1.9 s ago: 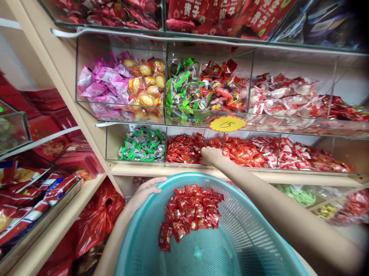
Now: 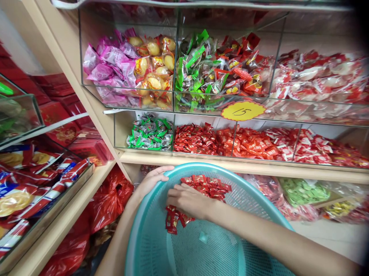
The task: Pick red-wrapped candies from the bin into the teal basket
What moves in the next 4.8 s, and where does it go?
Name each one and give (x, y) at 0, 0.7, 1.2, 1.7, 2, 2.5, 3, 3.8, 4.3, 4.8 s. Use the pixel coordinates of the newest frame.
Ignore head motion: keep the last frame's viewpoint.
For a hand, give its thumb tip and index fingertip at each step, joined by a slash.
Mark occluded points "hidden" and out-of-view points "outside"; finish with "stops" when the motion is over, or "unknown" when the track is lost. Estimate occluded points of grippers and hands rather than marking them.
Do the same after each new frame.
red-wrapped candy: hidden hidden hidden (199, 141) (191, 152) (188, 215) (189, 215) hidden hidden hidden
right hand: (172, 207)/(172, 209) (176, 193)/(171, 191) (188, 144)/(194, 146) (196, 145)/(199, 146) (196, 158)/(194, 157) (193, 227)/(193, 222) (190, 219)/(194, 219) (192, 156)/(194, 159) (190, 152)/(195, 150) (201, 134)/(207, 134)

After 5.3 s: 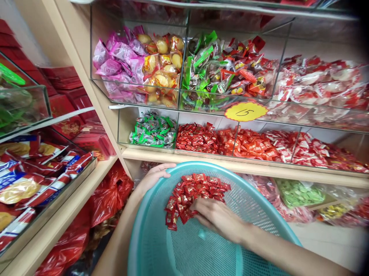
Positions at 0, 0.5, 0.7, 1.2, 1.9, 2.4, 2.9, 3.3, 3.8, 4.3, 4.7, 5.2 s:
red-wrapped candy: hidden hidden hidden hidden hidden (192, 146) (203, 148) (183, 198) (172, 199) hidden hidden hidden
right hand: (197, 213)/(192, 214) (188, 212)/(190, 212) (186, 214)/(191, 212) (187, 223)/(190, 211) (193, 142)/(194, 142) (190, 150)/(190, 149) (203, 154)/(203, 150) (188, 204)/(183, 200) (174, 198)/(172, 199) (193, 153)/(190, 152) (202, 149)/(201, 147) (205, 151)/(195, 150)

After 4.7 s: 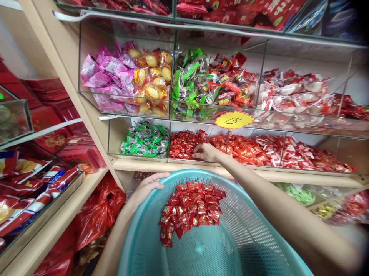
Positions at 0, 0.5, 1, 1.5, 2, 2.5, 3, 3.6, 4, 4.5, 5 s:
red-wrapped candy: hidden hidden hidden (203, 147) (173, 197) (168, 200) hidden hidden hidden hidden hidden
red-wrapped candy: hidden hidden hidden hidden hidden hidden hidden hidden hidden (179, 183) (171, 198)
right hand: (195, 157)/(195, 155) (199, 159)/(189, 158) (195, 159)/(189, 158) (203, 154)/(203, 152) (179, 198)/(175, 195) (170, 205)/(167, 198) (193, 161)/(192, 159) (189, 160)/(188, 160) (191, 159)/(189, 159) (185, 185)/(178, 180) (174, 201)/(170, 200)

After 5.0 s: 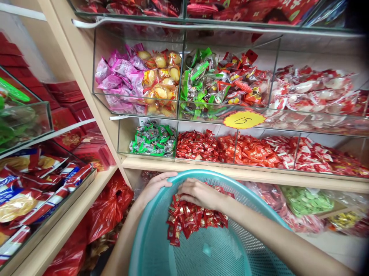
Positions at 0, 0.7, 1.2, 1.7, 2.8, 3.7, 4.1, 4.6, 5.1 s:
red-wrapped candy: hidden hidden hidden (201, 154) (177, 193) hidden hidden hidden hidden
red-wrapped candy: hidden hidden hidden hidden hidden hidden (196, 153) (204, 152) (192, 183)
right hand: (181, 200)/(177, 199) (193, 160)/(189, 159) (202, 163)/(200, 161) (200, 156)/(200, 156) (181, 193)/(177, 192) (200, 159)/(191, 156) (196, 158)/(195, 156) (205, 155)/(203, 154) (195, 184)/(192, 184)

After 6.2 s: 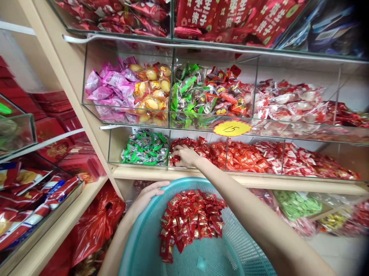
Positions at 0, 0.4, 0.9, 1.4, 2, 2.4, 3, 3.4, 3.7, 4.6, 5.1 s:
red-wrapped candy: hidden hidden hidden hidden (209, 157) (214, 179) (211, 194) (207, 194) hidden hidden hidden
right hand: (175, 165)/(172, 158) (193, 166)/(186, 164) (192, 145)/(193, 142) (189, 150)/(189, 153) (207, 162)/(206, 159) (216, 181)/(212, 179) (213, 195)/(212, 194) (209, 196)/(209, 195) (205, 181)/(207, 182) (209, 161)/(205, 159) (217, 171)/(214, 166)

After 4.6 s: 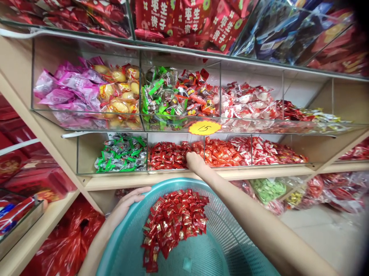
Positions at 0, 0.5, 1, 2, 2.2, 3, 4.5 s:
teal plastic basket: (194, 243) (195, 243) (193, 249) (193, 253) (194, 254) (192, 253) (193, 247)
red-wrapped candy: hidden (197, 168) (188, 220) (167, 266) (170, 268) (159, 265) (161, 267)
right hand: (190, 162)/(186, 160) (196, 170)/(193, 166) (197, 231)/(189, 223) outside/(171, 270) (180, 275)/(175, 265) (175, 268)/(163, 272) (177, 161)/(179, 160)

